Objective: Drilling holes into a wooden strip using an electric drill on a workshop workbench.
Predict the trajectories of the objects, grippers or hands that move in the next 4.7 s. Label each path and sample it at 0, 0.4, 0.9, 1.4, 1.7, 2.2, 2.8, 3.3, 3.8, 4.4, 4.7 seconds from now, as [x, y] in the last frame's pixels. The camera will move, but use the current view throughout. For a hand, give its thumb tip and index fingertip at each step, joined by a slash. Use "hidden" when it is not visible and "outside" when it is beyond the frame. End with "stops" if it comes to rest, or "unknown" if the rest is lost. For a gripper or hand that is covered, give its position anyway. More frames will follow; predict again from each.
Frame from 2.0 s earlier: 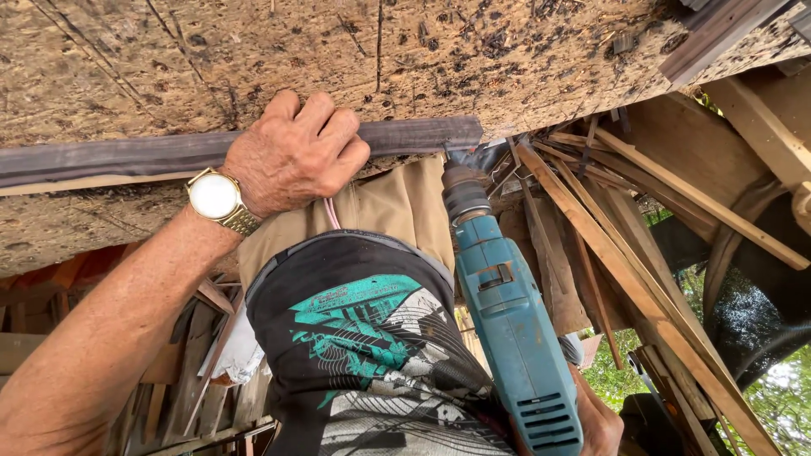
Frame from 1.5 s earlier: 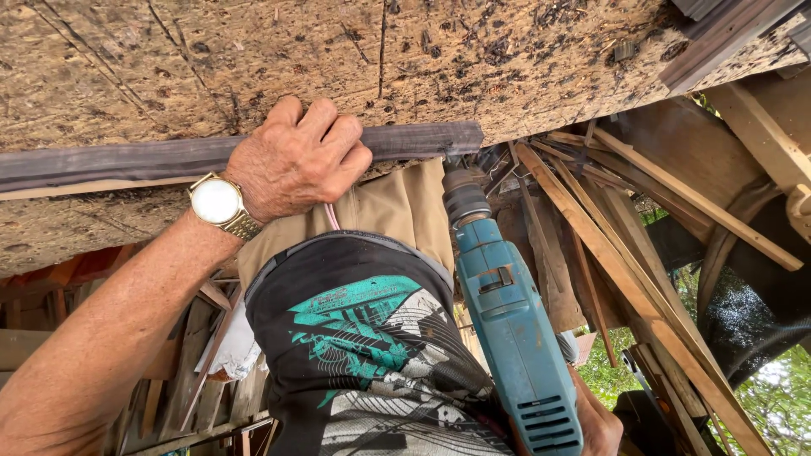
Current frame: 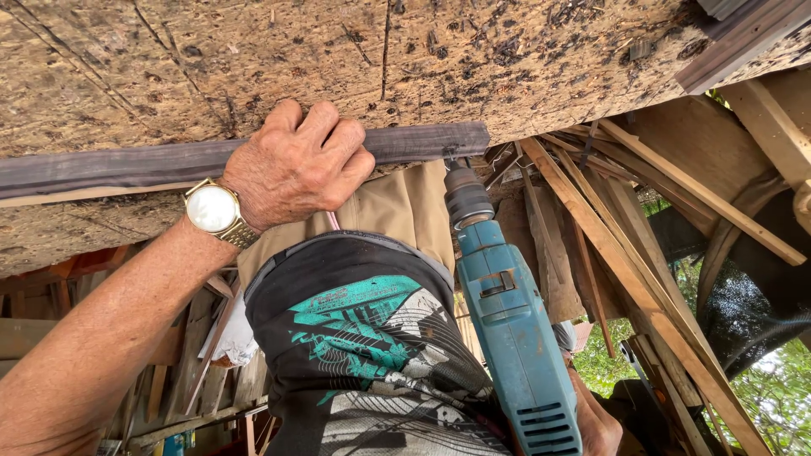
teal electric drill: [509, 323] [509, 322] [509, 321] [505, 314] [495, 288] [502, 337] [571, 325] [492, 310] [493, 314] [602, 363] [608, 374]
dark purplish wooden strip with pale edge: [213, 161] [212, 159] [209, 160] [209, 191] [231, 161] [265, 166] [325, 195] hidden hidden hidden hidden
dark gray-black wooden strip: hidden hidden hidden hidden hidden hidden hidden hidden hidden [401, 214] [458, 225]
left hand: [346, 169]/[336, 161] [345, 168]/[334, 161] [343, 167]/[333, 160] [338, 176]/[327, 172] [350, 162]/[333, 153] [360, 171]/[350, 153] [283, 215]/[274, 188] unknown
right hand: [555, 397]/[567, 361] [556, 396]/[566, 361] [553, 397]/[567, 358] [532, 389]/[548, 345] [503, 378]/[536, 360] [517, 405]/[543, 398] [541, 353]/[539, 352] [474, 328]/[471, 330] [477, 333]/[472, 337] [565, 401]/[567, 393] [562, 425]/[564, 418]

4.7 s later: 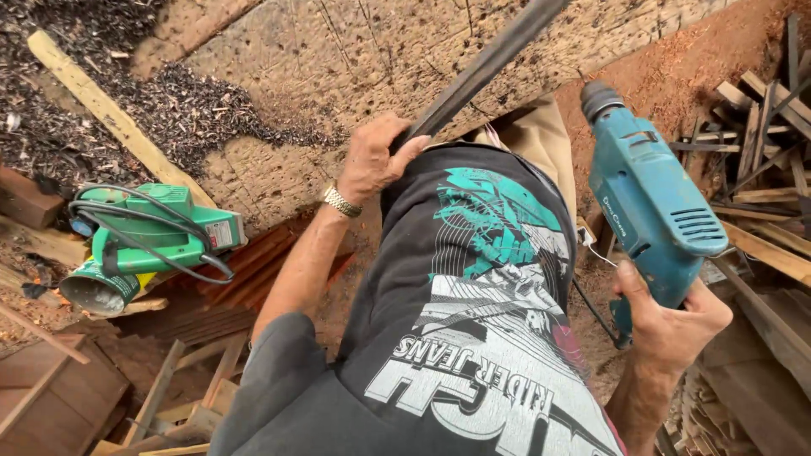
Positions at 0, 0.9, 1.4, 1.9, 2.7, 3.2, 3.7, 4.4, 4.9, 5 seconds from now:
teal electric drill: [649, 193] [609, 178] [605, 168] [609, 163] [605, 150] [612, 170] [660, 266] [683, 308] [681, 292] [679, 283]
dark gray-black wooden strip: [471, 79] [434, 71] [431, 76] [429, 74] [415, 67] [414, 67] [401, 57] stops
left hand: [423, 141]/[408, 131] [483, 76]/[477, 43] [478, 75]/[474, 48] [475, 75]/[473, 46] [456, 78]/[443, 52] [451, 77]/[442, 55] [444, 57]/[444, 47] stops
right hand: [624, 263]/[632, 266] [593, 253]/[611, 248] [592, 241]/[612, 232] [594, 235]/[612, 228] [595, 213]/[614, 214] [620, 232]/[646, 203] [585, 192]/[588, 181] [578, 173]/[572, 163] [575, 167]/[575, 161] [572, 163]/[572, 156]

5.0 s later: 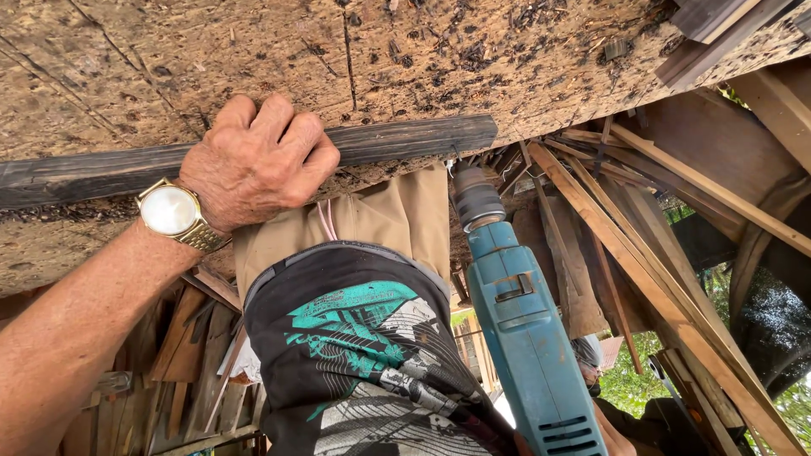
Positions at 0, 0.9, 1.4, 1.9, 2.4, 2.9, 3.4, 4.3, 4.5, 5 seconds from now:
teal electric drill: [526, 333] [523, 337] [522, 336] [523, 331] [520, 332] [518, 330] [514, 326] [498, 324] [527, 352] [474, 357]
dark gray-black wooden strip: [228, 161] [220, 156] [219, 154] [213, 150] [218, 150] [226, 146] [216, 161] [237, 146] [224, 149] [352, 140]
left hand: [305, 161]/[304, 150] [300, 162]/[295, 150] [300, 161]/[296, 149] [299, 159]/[292, 147] [305, 160]/[298, 148] [308, 157]/[304, 142] [301, 166]/[296, 152] [307, 156]/[281, 139] [296, 155]/[271, 130] [223, 155]/[219, 151]
right hand: [458, 181]/[460, 171] [462, 180]/[463, 179] [463, 191]/[462, 189] [493, 336]/[492, 327] [514, 399]/[515, 385] unknown

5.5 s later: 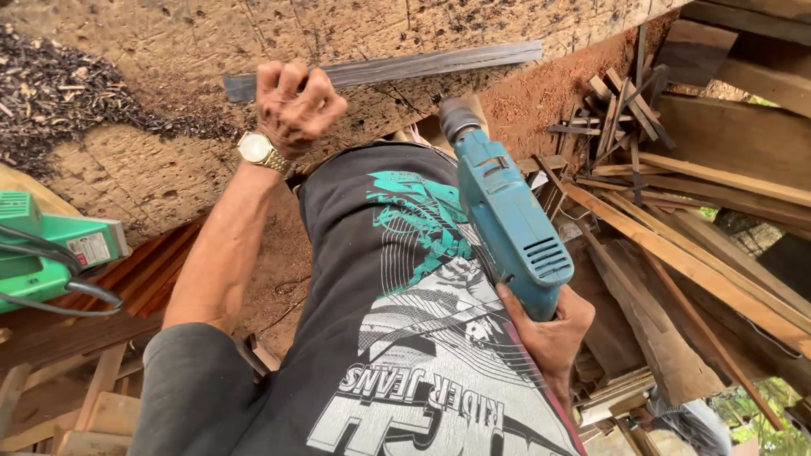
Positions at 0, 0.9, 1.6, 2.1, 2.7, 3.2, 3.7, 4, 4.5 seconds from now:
teal electric drill: [504, 209] [499, 225] [511, 219] [512, 217] [508, 214] [507, 210] [502, 209] stops
dark gray-black wooden strip: [384, 70] [389, 57] [389, 62] [403, 56] [394, 76] [404, 62] [393, 67] [390, 63] [387, 64]
left hand: [325, 100]/[327, 102] [305, 120]/[310, 92] [320, 113]/[313, 95] [332, 126]/[325, 100] [339, 128]/[350, 130] [352, 138]/[339, 112] [347, 135]/[335, 115] [342, 132]/[337, 113] [352, 146]/[337, 112]
right hand: [503, 288]/[517, 275] [494, 291]/[515, 281] [505, 283]/[534, 261] [507, 281]/[534, 267] [508, 276]/[536, 263] [503, 273]/[532, 258] [501, 271]/[534, 252] stops

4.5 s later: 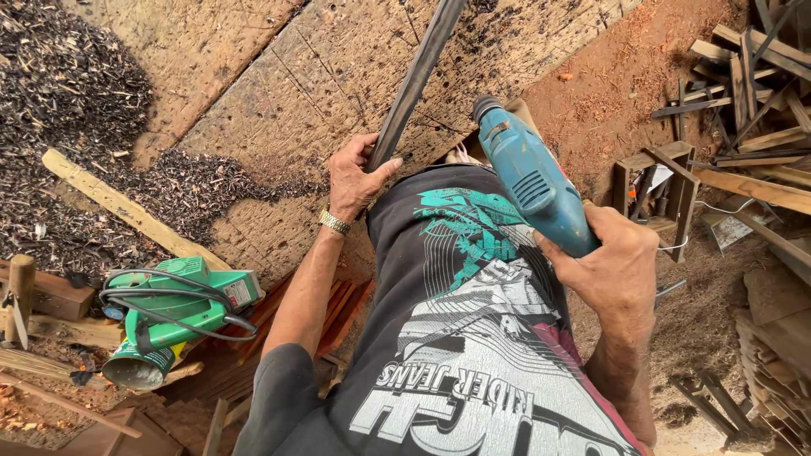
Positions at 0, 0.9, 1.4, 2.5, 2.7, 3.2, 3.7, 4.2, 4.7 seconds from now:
teal electric drill: [527, 175] [531, 174] [532, 178] [512, 164] [513, 164] [513, 162] [512, 157] [508, 143] [514, 144]
dark gray-black wooden strip: [412, 86] [393, 92] [392, 80] [338, 82] [339, 85] [337, 84] [337, 84] [343, 84] [345, 90]
left hand: [398, 160]/[382, 137] [371, 142]/[379, 147] [392, 158]/[370, 129] [409, 81]/[390, 59] [408, 82]/[390, 60] [406, 83]/[389, 59] [406, 81]/[389, 59] [383, 95]/[361, 72] [375, 100]/[363, 78]
right hand: [539, 235]/[570, 207] [542, 235]/[572, 205] [536, 238]/[562, 209] [522, 239]/[542, 223] [523, 236]/[541, 222] [524, 235]/[542, 219] [523, 231]/[541, 216] [516, 206]/[541, 196] [511, 208]/[535, 200]

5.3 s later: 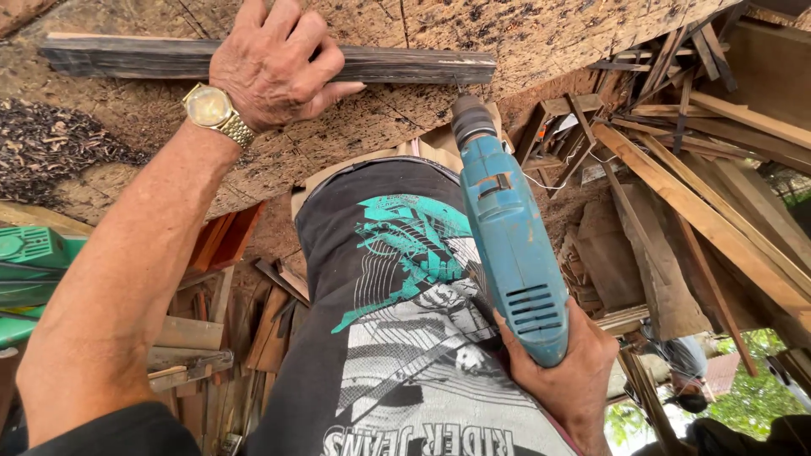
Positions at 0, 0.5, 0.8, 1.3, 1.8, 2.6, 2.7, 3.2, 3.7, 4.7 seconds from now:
teal electric drill: [507, 234] [497, 232] [501, 227] [508, 229] [502, 235] [508, 237] [506, 238] [508, 233] [505, 230] [521, 259]
dark gray-black wooden strip: [269, 61] [262, 60] [256, 64] [249, 65] [246, 56] [245, 50] [242, 52] [236, 52] [228, 57] [237, 51]
left hand: [340, 89]/[310, 62] [341, 83]/[308, 59] [341, 86]/[304, 64] [344, 87]/[304, 64] [336, 82]/[304, 59] [331, 69]/[304, 54] [329, 72]/[301, 56] [321, 66]/[298, 56] [315, 69]/[292, 59] [302, 72]/[288, 52]
right hand: [506, 321]/[540, 303] [514, 333]/[551, 297] [523, 330]/[558, 298] [521, 334]/[570, 289] [515, 343]/[564, 293] [518, 336]/[569, 286] [518, 335]/[567, 281] [516, 332]/[562, 283] [521, 330]/[567, 272] [521, 355]/[546, 334]

